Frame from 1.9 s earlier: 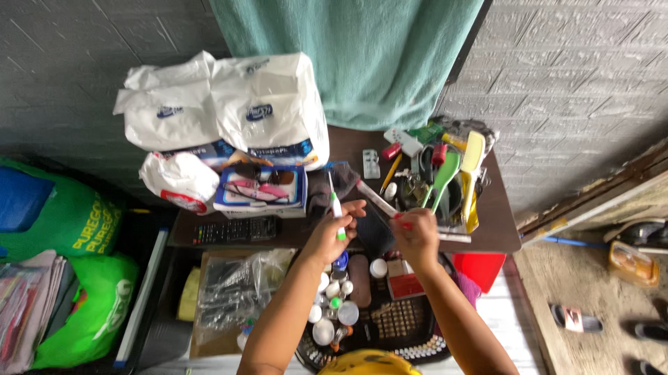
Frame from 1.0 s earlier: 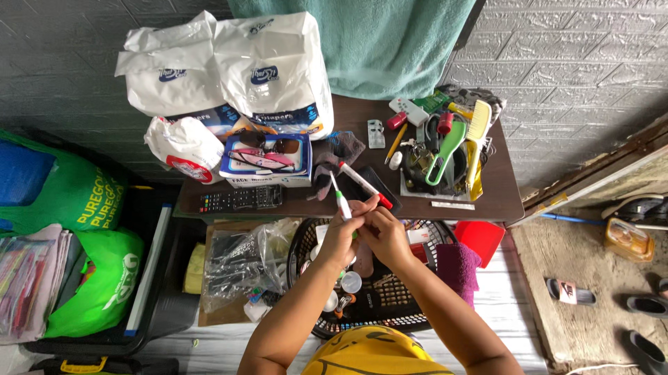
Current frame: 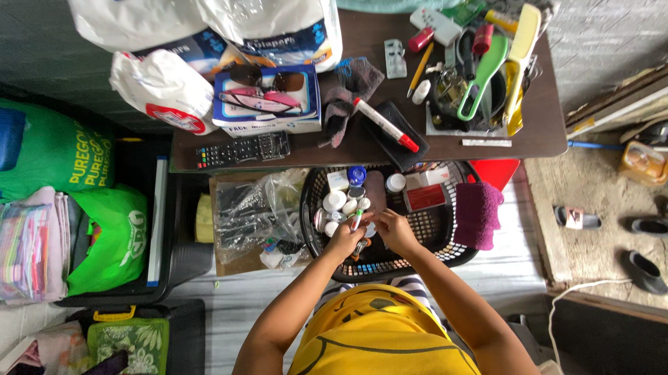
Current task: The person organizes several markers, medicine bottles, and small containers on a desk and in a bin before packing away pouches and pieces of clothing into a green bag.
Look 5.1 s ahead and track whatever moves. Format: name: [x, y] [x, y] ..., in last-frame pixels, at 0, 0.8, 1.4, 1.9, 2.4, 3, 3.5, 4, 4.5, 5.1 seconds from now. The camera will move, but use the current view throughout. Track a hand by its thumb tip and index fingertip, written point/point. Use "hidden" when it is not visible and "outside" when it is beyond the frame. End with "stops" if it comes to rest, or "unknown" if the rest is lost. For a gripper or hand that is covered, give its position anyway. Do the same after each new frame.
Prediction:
white and green thermometer: [357, 218] [364, 223] [367, 221] [383, 192] [408, 178] hidden hidden hidden hidden hidden
clear plastic container with flip lid: [368, 229] [369, 225] [378, 221] [406, 216] [415, 212] [458, 228] [476, 219] [484, 210] [484, 232] [481, 206]
left hand: [365, 228]/[371, 214] [364, 232]/[365, 222] [366, 230]/[360, 211] [403, 241]/[399, 194] [410, 238]/[418, 192] [449, 251]/[456, 205] [466, 243]/[467, 196] [476, 236]/[476, 187] [477, 262]/[494, 216] [476, 230]/[465, 184]
right hand: [376, 224]/[371, 219] [374, 235]/[370, 220] [379, 238]/[385, 212] [403, 237]/[415, 196] [409, 232]/[418, 194] [486, 181]/[499, 176] [485, 224]/[477, 218] [527, 207]/[528, 203] [488, 190]/[484, 182] [559, 198]/[559, 196]

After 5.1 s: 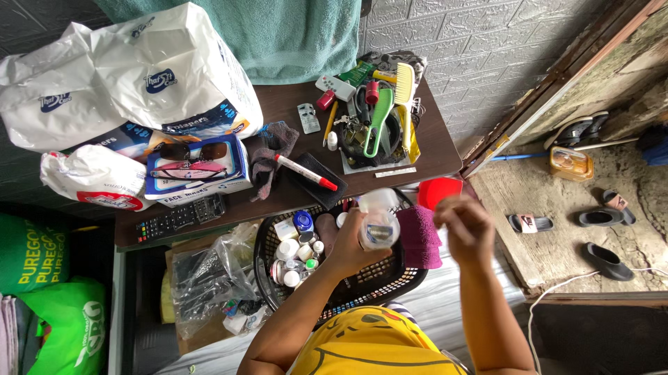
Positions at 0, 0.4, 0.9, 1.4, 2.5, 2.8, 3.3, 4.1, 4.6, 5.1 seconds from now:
white and green thermometer: hidden hidden [367, 211] hidden [375, 208] [368, 208] [359, 191] [358, 195] [347, 206] [333, 218]
clear plastic container with flip lid: [379, 230] [380, 227] [387, 239] [370, 217] [375, 218] [374, 218] [368, 207] [366, 215] [354, 226] [332, 231]
left hand: [391, 253]/[375, 214] [396, 246]/[377, 209] [387, 270]/[397, 222] [380, 237]/[373, 201] [389, 240]/[373, 196] [386, 240]/[371, 194] [380, 227]/[358, 187] [371, 236]/[357, 191] [357, 242]/[346, 201] [332, 256]/[324, 201]
right hand: [444, 212]/[444, 210] [395, 230]/[397, 225] [398, 215]/[388, 211] [408, 208]/[403, 199] [380, 210]/[378, 199] [375, 213]/[373, 203] [393, 203]/[396, 192] [374, 243]/[375, 202] [356, 257]/[361, 212] [339, 261]/[342, 218]

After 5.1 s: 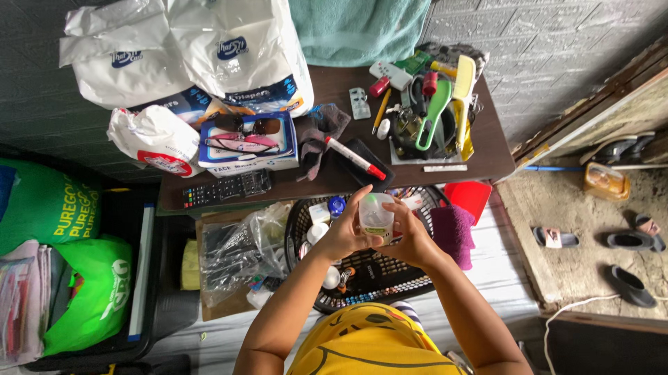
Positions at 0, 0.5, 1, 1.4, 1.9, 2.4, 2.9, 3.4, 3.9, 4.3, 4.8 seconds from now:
white and green thermometer: [378, 204] [362, 213] [353, 243] [345, 246] [337, 249] stops
clear plastic container with flip lid: [376, 218] [365, 227] [361, 247] [350, 260] [350, 255] [347, 259] stops
dark red nail polish bottle: [430, 83] [430, 83] [430, 83] [430, 83] [430, 83] [430, 83] [430, 83] [430, 83] [430, 83] [420, 97] [419, 90]
small white bottle: [383, 129] [383, 129] [383, 129] [383, 129] [383, 129] [383, 129] [383, 129] [375, 135] [398, 110] hidden hidden
left hand: [377, 242]/[369, 187] [367, 253]/[358, 200] [339, 227]/[353, 229] [343, 242]/[348, 249] [347, 243]/[350, 247] [348, 247]/[351, 246] [355, 197]/[356, 181] [363, 147]/[363, 137] [377, 100]/[380, 84] [377, 112]/[384, 101] [376, 106]/[379, 101]
right hand: [376, 248]/[386, 206] [379, 247]/[381, 208] [370, 251]/[368, 234] [357, 264]/[355, 247] [354, 253]/[350, 243] [354, 252]/[354, 240] [386, 177]/[384, 169] [378, 136]/[376, 123] [402, 112]/[404, 96] [424, 88]/[427, 82] [421, 95]/[428, 82]

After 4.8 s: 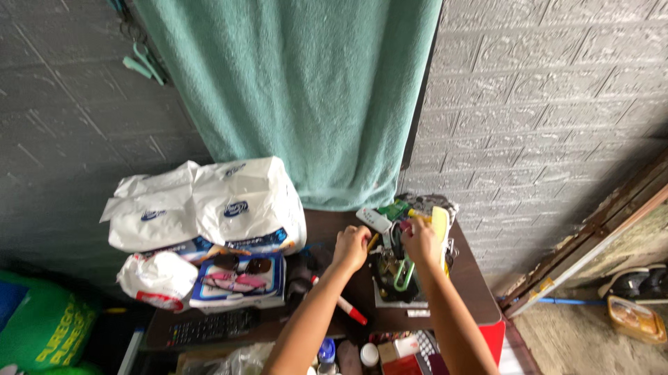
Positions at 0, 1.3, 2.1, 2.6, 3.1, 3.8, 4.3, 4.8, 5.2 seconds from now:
dark red nail polish bottle: [405, 226] outside outside outside outside outside outside outside outside
left hand: [365, 240]/[368, 236] outside outside outside outside outside outside outside outside
right hand: [404, 232]/[409, 220] outside outside outside outside outside outside outside outside

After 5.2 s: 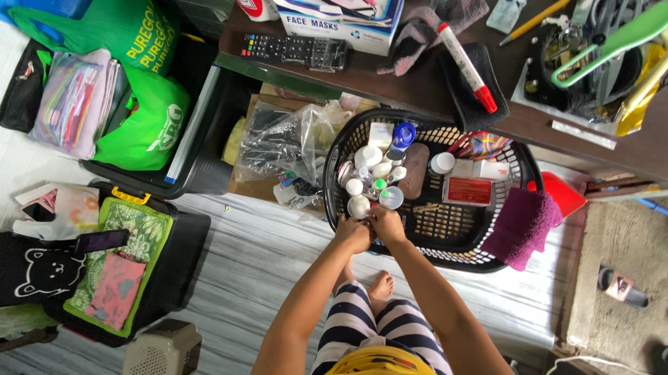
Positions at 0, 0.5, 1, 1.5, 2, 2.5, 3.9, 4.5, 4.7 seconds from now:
white marker with red cap: [467, 68] [467, 68] [467, 68] [483, 74] [509, 23] [493, 18] [509, 84] [486, 73] [484, 75]
dark red nail polish bottle: [382, 209] [387, 215] [393, 220] stops
yellow pencil: [534, 21] [534, 21] [534, 21] [534, 21] [534, 21] [532, 3] [532, 81] [507, 69] [503, 73]
green comb: [611, 47] [611, 47] [611, 47] [611, 47] [611, 47] [611, 47] outside outside outside
clear purple pen: hidden hidden hidden hidden hidden hidden hidden [612, 34] [592, 44]
left hand: [374, 234]/[370, 228] [380, 236]/[376, 226] [410, 170]/[415, 151] [467, 102]/[475, 76] [504, 43]/[518, 30] [493, 34]/[508, 10] [542, 82]/[546, 69] [515, 69]/[519, 51] [511, 71]/[517, 52]
right hand: [368, 218]/[370, 212] [373, 215]/[374, 211] [453, 143]/[459, 139] [491, 109]/[499, 99] [517, 54]/[521, 43] [510, 42]/[518, 40] [590, 96]/[602, 80] [595, 65]/[602, 54] [596, 73]/[600, 61]

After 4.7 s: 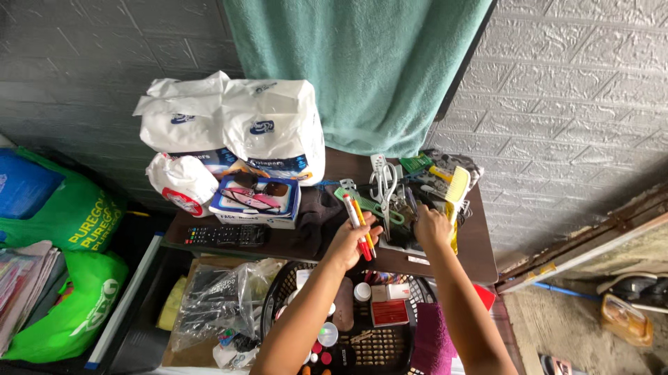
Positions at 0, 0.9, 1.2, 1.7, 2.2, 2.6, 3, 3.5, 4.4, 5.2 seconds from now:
white marker with red cap: [358, 227] [363, 218] [364, 207] [366, 197] [356, 196] [356, 214] [375, 202] [381, 191] [375, 193] [292, 295]
yellow pencil: [364, 227] [368, 214] [368, 196] [370, 185] [353, 189] [352, 203] hidden hidden hidden hidden
clear purple pen: [411, 201] [371, 207] [375, 204] [378, 193] [365, 189] [362, 197] [381, 190] [390, 182] [381, 183] [302, 281]
black marker: hidden hidden hidden [404, 188] [409, 170] [373, 215] [388, 206] [397, 201] [387, 198] [307, 303]
small green packet: [415, 164] [415, 164] [415, 164] [415, 164] [415, 164] [415, 164] [415, 164] [413, 163] [406, 165] [325, 282]
left hand: [367, 226]/[368, 213] [374, 212]/[377, 208] [378, 204]/[381, 197] [379, 192]/[382, 188] [368, 190]/[367, 184] [365, 205]/[368, 202] [393, 197]/[393, 192] [399, 184]/[396, 183] [389, 189]/[388, 184] [309, 301]/[310, 287]
right hand: [420, 216]/[420, 209] [381, 228]/[382, 219] [404, 201]/[402, 195] [405, 191]/[402, 180] [424, 167]/[431, 153] [374, 196]/[375, 182] [397, 174]/[397, 169] [409, 173]/[412, 163] [413, 169]/[417, 168] [336, 274]/[335, 273]

